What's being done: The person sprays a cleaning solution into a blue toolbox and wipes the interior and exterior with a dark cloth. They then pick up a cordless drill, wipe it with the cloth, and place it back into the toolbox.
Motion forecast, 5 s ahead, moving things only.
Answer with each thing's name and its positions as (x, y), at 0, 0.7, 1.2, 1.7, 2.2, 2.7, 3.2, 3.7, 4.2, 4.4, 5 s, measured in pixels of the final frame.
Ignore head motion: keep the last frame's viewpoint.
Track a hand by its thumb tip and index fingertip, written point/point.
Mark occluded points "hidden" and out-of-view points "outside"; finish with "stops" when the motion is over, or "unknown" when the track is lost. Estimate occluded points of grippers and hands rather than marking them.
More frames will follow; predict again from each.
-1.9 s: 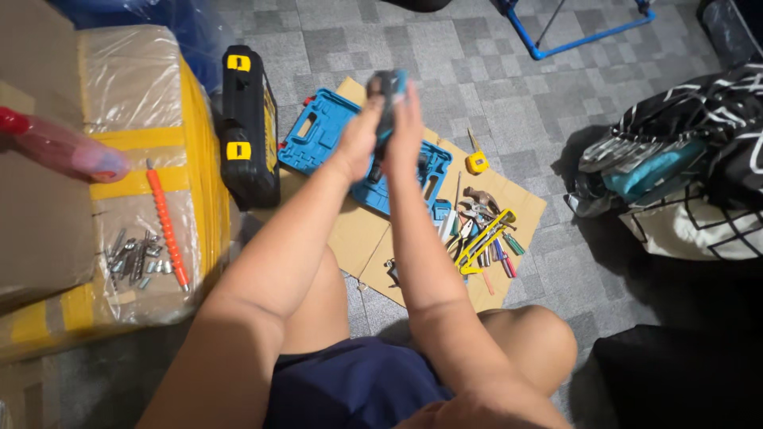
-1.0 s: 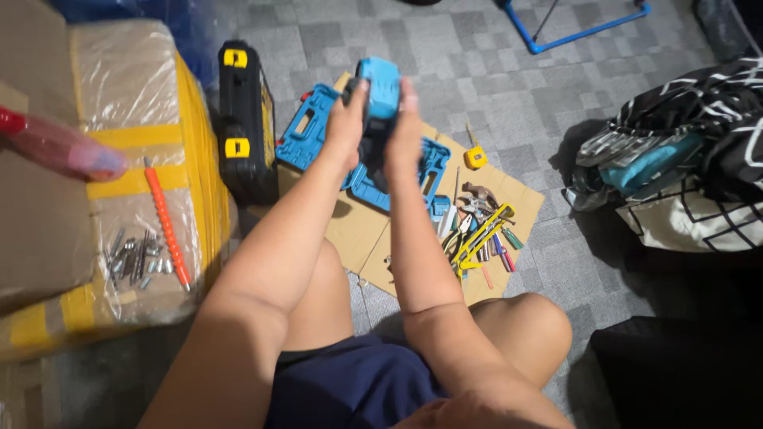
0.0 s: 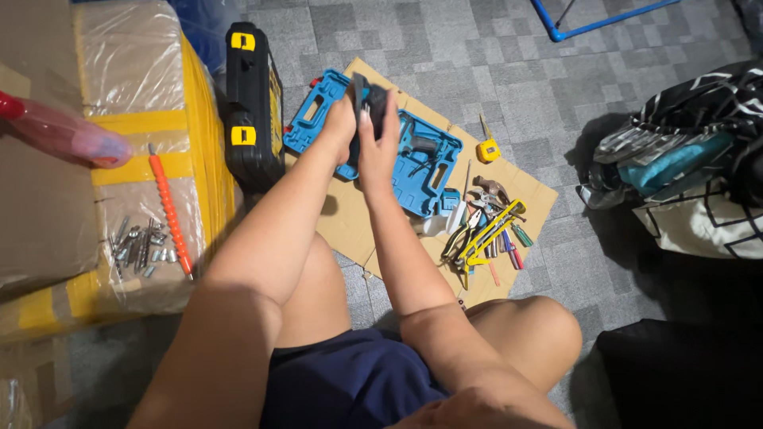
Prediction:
dark grey cloth: (356, 113) (351, 119) (368, 133) (303, 135) (318, 112) (319, 111) (314, 108) (320, 109) (317, 111) (346, 129) (381, 131)
blue drill battery pack: (374, 110) (385, 108) (389, 109) (367, 171) (406, 177) (405, 177) (407, 174) (410, 175) stops
left hand: (359, 84)/(380, 102) (346, 80)/(360, 91) (368, 91)/(386, 105) (277, 82)/(291, 92) (284, 66)/(305, 77) (288, 66)/(312, 75) (280, 64)/(306, 74) (288, 70)/(305, 82) (283, 84)/(308, 93) (330, 89)/(336, 101) (377, 92)/(382, 101)
right hand: (363, 119)/(392, 93) (390, 119)/(402, 85) (410, 103)/(414, 87) (381, 165)/(374, 165) (419, 179)/(429, 185) (396, 191)/(418, 181) (386, 194)/(395, 170) (369, 132)/(376, 115) (390, 214)/(387, 207) (398, 265)/(402, 255) (377, 249)/(380, 253)

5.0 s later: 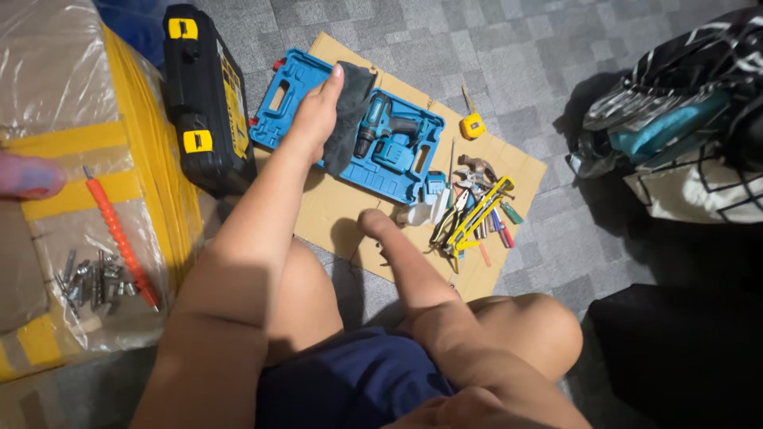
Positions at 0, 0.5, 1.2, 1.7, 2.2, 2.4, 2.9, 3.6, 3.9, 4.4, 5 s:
dark grey cloth: (348, 113) (365, 115) (359, 109) (412, 97) (321, 81) (314, 91) (359, 174) (424, 170) (411, 170) (403, 149) (332, 122)
blue drill battery pack: (435, 185) (435, 185) (452, 171) (424, 167) (328, 156) (325, 174) (354, 157) (440, 159) (420, 188) (374, 181) (332, 174)
left hand: (337, 69)/(347, 76) (352, 71)/(357, 79) (345, 72)/(364, 89) (397, 74)/(403, 36) (298, 63)/(321, 64) (291, 72)/(320, 73) (338, 92)/(360, 97) (427, 162)/(406, 101) (396, 128)/(377, 80) (393, 111)/(376, 106) (325, 86)/(329, 87)
right hand: (363, 231)/(366, 234) (451, 200)/(450, 211) (445, 177)/(464, 169) (393, 114)/(407, 82) (327, 152)/(363, 99) (325, 160)/(367, 107) (396, 160)/(419, 107) (470, 127)/(422, 106) (469, 139)/(423, 107) (384, 141)/(380, 119) (364, 100)/(345, 91)

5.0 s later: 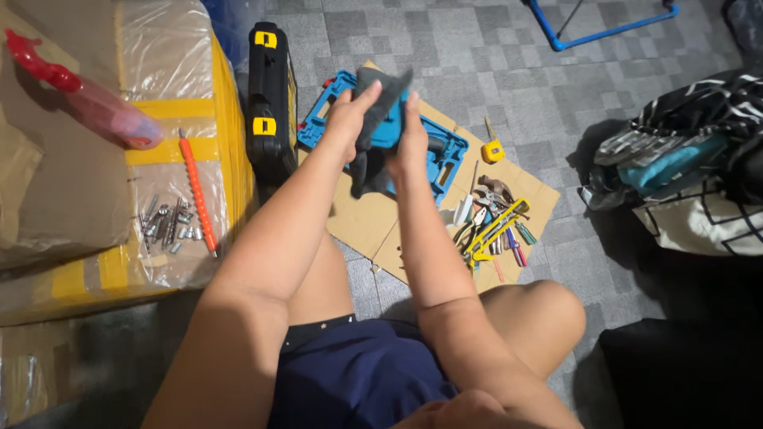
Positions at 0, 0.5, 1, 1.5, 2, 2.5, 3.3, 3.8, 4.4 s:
dark grey cloth: (376, 117) (341, 91) (337, 77) (338, 77) (343, 78) (341, 77) (356, 96) (380, 117) (342, 101)
blue drill battery pack: (391, 122) (410, 150) (408, 187) (404, 185) (403, 185) (404, 188) (413, 193) stops
black charger with cord: (410, 255) (410, 255) (410, 255) (410, 255) (410, 255) (410, 255) (395, 247) (403, 131) (360, 110)
left hand: (376, 84)/(375, 91) (315, 57)/(330, 64) (310, 48)/(331, 57) (312, 49)/(332, 56) (318, 49)/(336, 57) (319, 49)/(336, 55) (329, 63)/(348, 69) (364, 95)/(381, 108) (343, 78)/(358, 92)
right hand: (405, 98)/(389, 93) (408, 146)/(410, 141) (410, 181)/(405, 173) (399, 195)/(406, 177) (395, 198)/(393, 172) (405, 203)/(404, 182) (391, 260)/(392, 243) (411, 134)/(404, 113) (374, 121)/(383, 90)

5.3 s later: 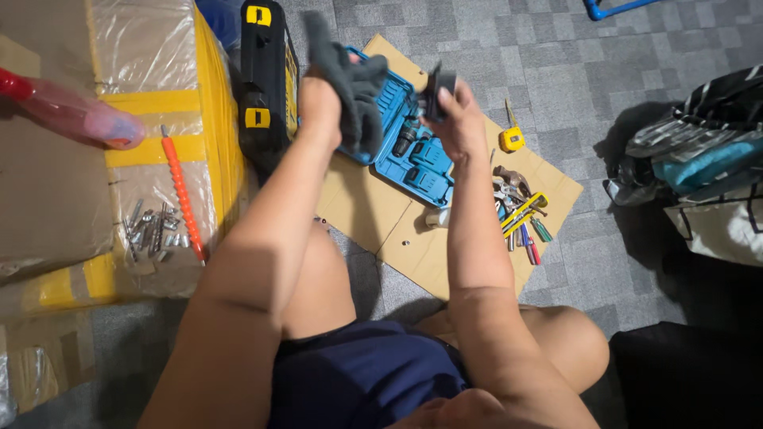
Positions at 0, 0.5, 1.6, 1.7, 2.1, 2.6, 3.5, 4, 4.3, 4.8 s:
dark grey cloth: (352, 86) (335, 71) (332, 66) (330, 66) (335, 67) (333, 63) (326, 64) (325, 65) (324, 66) (325, 58)
black charger with cord: (438, 94) (398, 144) (400, 138) (399, 136) (425, 106) (405, 130) (397, 110) (395, 104) (396, 102) (419, 82)
left hand: (331, 49)/(350, 60) (316, 43)/(341, 42) (318, 39)/(342, 37) (316, 41)/(342, 41) (323, 48)/(346, 44) (323, 44)/(347, 38) (305, 45)/(337, 42) (316, 46)/(338, 39) (313, 44)/(336, 40) (340, 58)/(346, 38)
right hand: (439, 97)/(438, 82) (392, 158)/(394, 148) (399, 179)/(398, 166) (398, 177)/(402, 162) (413, 153)/(427, 141) (408, 156)/(411, 152) (395, 173)/(393, 160) (393, 174)/(389, 158) (394, 171)/(390, 160) (349, 173)/(345, 155)

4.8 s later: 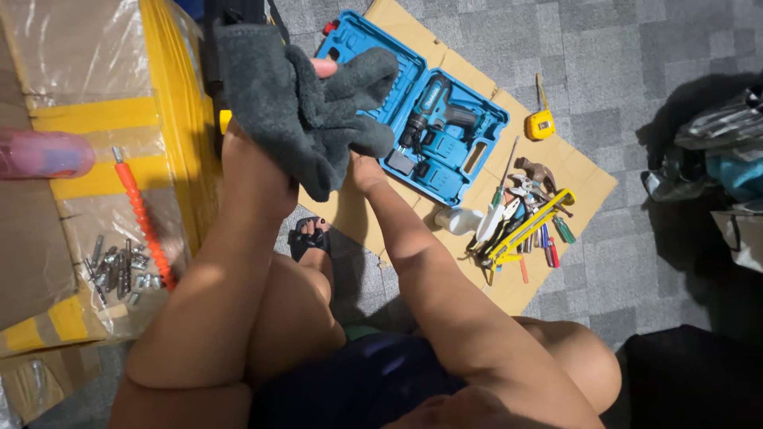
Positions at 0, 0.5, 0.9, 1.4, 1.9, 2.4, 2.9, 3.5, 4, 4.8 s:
dark grey cloth: (298, 107) (294, 108) (312, 96) (346, 97) (355, 113) (408, 84) (414, 160) (364, 180) (357, 195) (294, 126)
blue plastic toolbox: (407, 108) (404, 124) (405, 145) (402, 154) stops
small metal socket: (409, 249) (409, 249) (409, 249) hidden hidden hidden (402, 203) hidden hidden hidden
left hand: (318, 109)/(327, 76) (277, 84)/(315, 71) (298, 78)/(329, 61) (315, 70)/(338, 57) (321, 74)/(347, 70) (391, 67)/(376, 52) (399, 82)/(421, 115) (324, 132)/(350, 132) (347, 161)/(348, 145) (276, 91)/(281, 79)
right hand: (352, 165)/(348, 144) (393, 191)/(381, 170) (404, 205)/(398, 196) (415, 194)/(410, 195) (399, 191)/(396, 191) (404, 134)/(401, 106) (407, 153)/(407, 136) (369, 161)/(362, 144) (366, 171)/(366, 145) (411, 160)/(411, 154)

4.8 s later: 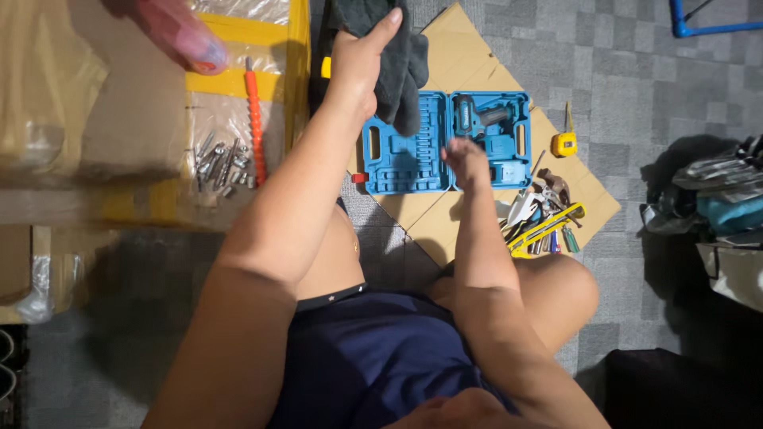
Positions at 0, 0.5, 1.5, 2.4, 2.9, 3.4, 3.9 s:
dark grey cloth: (393, 57) (392, 47) (379, 47) (376, 45) (380, 48) (379, 46) (379, 57)
left hand: (394, 16)/(394, 11) (400, 11)/(400, 11) (387, 17)/(389, 18) (386, 13)/(388, 15) (388, 17)/(390, 16) (388, 17)/(390, 15) (382, 40)/(383, 36)
right hand: (453, 142)/(453, 137) (425, 171)/(427, 167) (417, 184)/(418, 178) (416, 170)/(418, 167) (390, 180)/(394, 174) (373, 190)/(376, 185) (374, 191)/(376, 185)

